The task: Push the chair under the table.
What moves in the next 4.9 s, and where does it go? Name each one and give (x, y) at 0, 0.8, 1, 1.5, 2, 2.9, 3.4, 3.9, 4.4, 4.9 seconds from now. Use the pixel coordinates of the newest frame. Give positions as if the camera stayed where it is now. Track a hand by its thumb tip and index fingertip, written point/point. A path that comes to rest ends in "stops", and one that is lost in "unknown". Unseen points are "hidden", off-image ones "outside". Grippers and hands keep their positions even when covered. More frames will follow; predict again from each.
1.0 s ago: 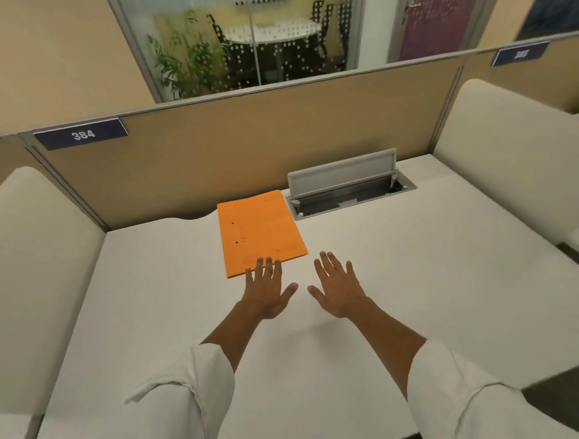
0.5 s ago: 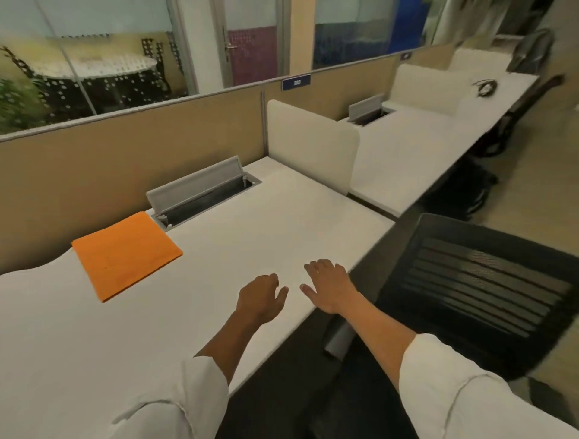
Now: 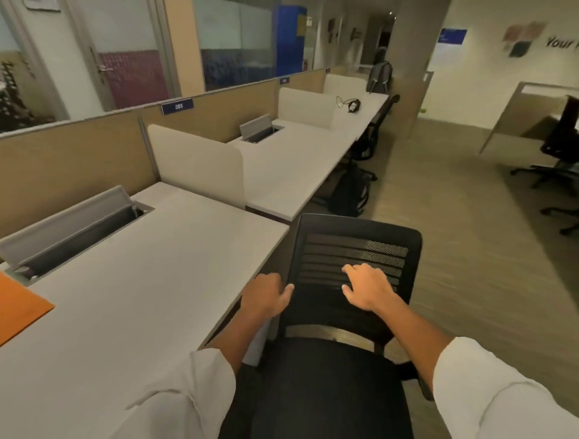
black mesh-back office chair: (339, 321) (339, 321) (345, 309) (353, 306) (370, 314) (389, 365) (404, 393) (398, 393) (369, 398) (341, 414)
left hand: (292, 284)/(279, 292) (371, 236)/(353, 218) (381, 228)/(360, 216) (393, 223)/(367, 218) (431, 240)/(387, 240) (519, 344)/(472, 308) (544, 416)/(476, 406) (528, 409)/(477, 436) (478, 414)/outside (431, 437)/outside
right hand: (342, 285)/(345, 269) (411, 244)/(394, 224) (413, 247)/(393, 229) (425, 255)/(404, 237) (486, 268)/(461, 259) (485, 308)/(465, 301) (541, 375)/(492, 351) (520, 380)/(475, 350) (479, 385)/(432, 354) (435, 407)/(404, 369)

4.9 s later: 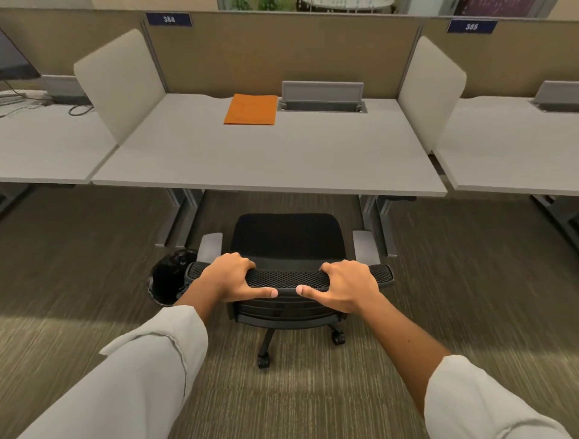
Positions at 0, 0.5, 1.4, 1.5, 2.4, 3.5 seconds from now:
black mesh-back office chair: (288, 274) (252, 251) (249, 204) (248, 198) (242, 182) (253, 181)
left hand: (276, 291)/(253, 277) (239, 258)/(222, 251) (239, 198)/(227, 195) (237, 190)/(224, 189) (234, 175)/(227, 149) (239, 162)/(224, 153)
right hand: (298, 288)/(330, 283) (256, 255)/(292, 252) (253, 192)/(279, 194) (252, 187)/(279, 190) (251, 172)/(275, 150) (260, 166)/(275, 155)

